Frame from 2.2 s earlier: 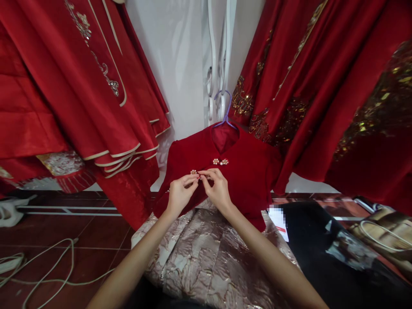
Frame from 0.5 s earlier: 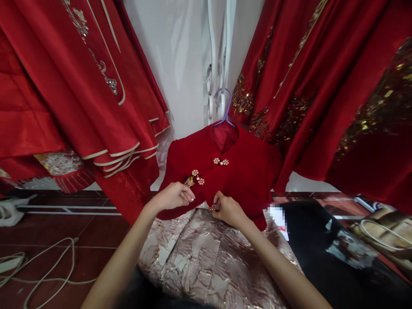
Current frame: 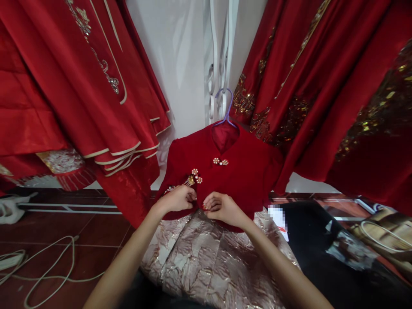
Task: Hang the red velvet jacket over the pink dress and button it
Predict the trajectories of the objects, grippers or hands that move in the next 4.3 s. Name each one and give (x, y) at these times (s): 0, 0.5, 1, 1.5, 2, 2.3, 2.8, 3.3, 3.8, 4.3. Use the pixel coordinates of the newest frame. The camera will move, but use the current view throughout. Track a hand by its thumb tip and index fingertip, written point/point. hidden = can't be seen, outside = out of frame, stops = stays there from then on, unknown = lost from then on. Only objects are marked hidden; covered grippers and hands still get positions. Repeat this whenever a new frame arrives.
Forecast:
left hand: (191, 207)/(196, 203) (192, 203)/(195, 199) (194, 199)/(195, 198) (193, 196)/(195, 198) (189, 194)/(191, 191) (196, 200)/(194, 197) (196, 201)/(194, 200) (198, 203)/(194, 198) (199, 203)/(197, 196) (200, 174)/(203, 178)
right hand: (206, 215)/(205, 206) (200, 198)/(203, 194) (200, 199)/(199, 193) (200, 195)/(198, 193) (216, 197)/(214, 195) (211, 199)/(209, 194) (203, 206)/(202, 197) (201, 206)/(201, 199) (200, 209)/(202, 201) (213, 204)/(222, 202)

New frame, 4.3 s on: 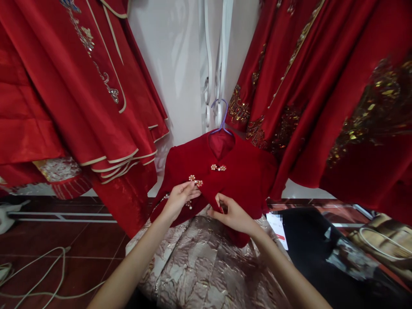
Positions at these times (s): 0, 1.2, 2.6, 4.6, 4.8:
red velvet jacket: (218, 181) (222, 182) (209, 175) (163, 211) (160, 210)
pink brocade dress: (207, 260) (207, 260) (207, 260) (217, 232) (216, 231)
left hand: (198, 181)/(200, 185) (222, 172)/(221, 171) (209, 175)/(213, 170) (172, 204)/(175, 191) (171, 178)/(167, 156)
right hand: (210, 212)/(219, 210) (218, 235)/(226, 225) (225, 150)/(232, 153) (262, 156)/(262, 156) (256, 157)/(256, 152)

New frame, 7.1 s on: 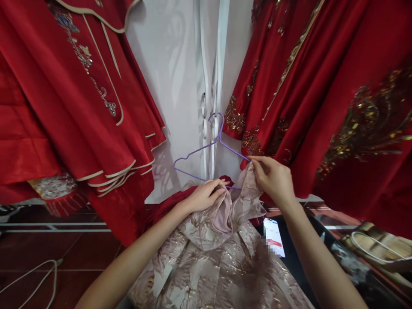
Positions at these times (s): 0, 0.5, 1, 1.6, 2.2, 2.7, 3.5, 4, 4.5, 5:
red velvet jacket: (165, 209) (165, 209) (165, 209) (165, 209) (156, 227) (157, 192) (211, 159) (219, 163) (218, 163) (217, 167)
pink brocade dress: (212, 255) (211, 244) (211, 242) (213, 241) (214, 239) (207, 267) stops
left hand: (225, 191)/(228, 194) (163, 166)/(163, 165) (157, 174)/(157, 173) (173, 161)/(173, 159) (160, 219)/(163, 216) (174, 155)/(175, 156) (172, 135)/(170, 132) (173, 141)/(169, 143) (159, 151)/(155, 150) (186, 169)/(184, 169)
right hand: (256, 163)/(251, 159) (253, 164)/(252, 167) (255, 162)/(254, 167) (255, 162)/(253, 167) (252, 160)/(255, 170) (246, 156)/(256, 170) (234, 149)/(233, 146) (276, 158)/(267, 154) unknown

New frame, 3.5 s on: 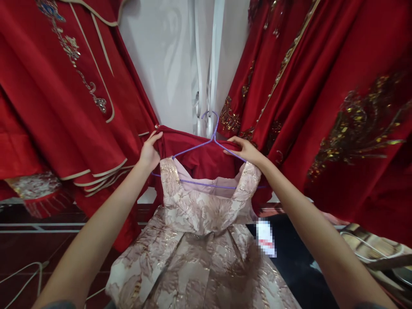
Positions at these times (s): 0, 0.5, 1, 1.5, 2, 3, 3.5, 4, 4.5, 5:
red velvet jacket: (203, 160) (211, 163) (210, 163) (209, 168) (211, 188) (208, 193) stops
left hand: (164, 134)/(163, 131) (165, 140)/(161, 142) (150, 150)/(146, 149) (178, 169)/(177, 169) (201, 186)/(204, 181) (203, 185)/(202, 179) (203, 182)/(203, 177) (204, 183)/(205, 179) (208, 184)/(209, 182) (210, 183)/(210, 183)
right hand: (227, 150)/(227, 147) (269, 160)/(261, 156) unknown

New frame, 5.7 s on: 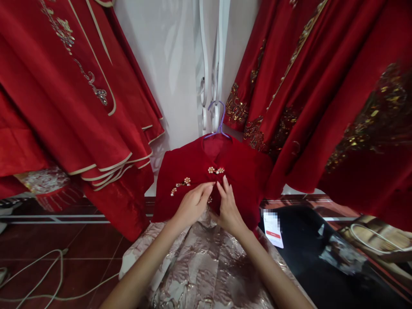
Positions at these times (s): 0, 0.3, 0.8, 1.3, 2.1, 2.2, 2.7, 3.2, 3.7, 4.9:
left hand: (211, 189)/(217, 184) (208, 211)/(214, 196) (202, 208)/(209, 203) (188, 195)/(190, 193) (187, 195)/(188, 186) (186, 193)/(188, 186) (186, 191)/(185, 184) (185, 187)/(186, 183) (175, 199)/(174, 192) (192, 214)/(192, 213)
right hand: (213, 208)/(219, 183) (236, 194)/(234, 188) (211, 211)/(202, 197) (209, 210)/(206, 200) (206, 202)/(206, 196) (201, 197)/(203, 192) (191, 186)/(190, 183) (191, 185)/(188, 182) (210, 211)/(208, 205) (200, 220)/(203, 210)

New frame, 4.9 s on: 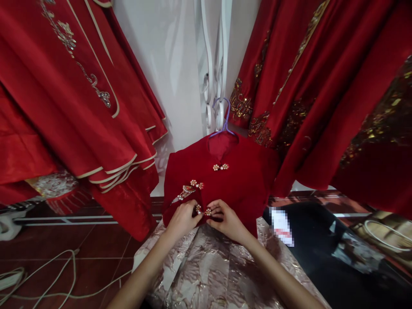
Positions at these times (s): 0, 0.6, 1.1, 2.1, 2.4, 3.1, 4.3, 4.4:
left hand: (200, 213)/(199, 213) (197, 210)/(195, 205) (200, 213)/(201, 212) (197, 208)/(199, 206) (197, 202)/(194, 201) (201, 221)/(203, 216) (203, 200)/(203, 197) (198, 189)/(200, 184)
right hand: (208, 220)/(210, 209) (208, 216)/(207, 211) (207, 212)/(207, 208) (212, 210)/(208, 206) (226, 200)/(221, 197) (212, 218)/(209, 209) (214, 221)/(216, 218) (219, 221)/(220, 218)

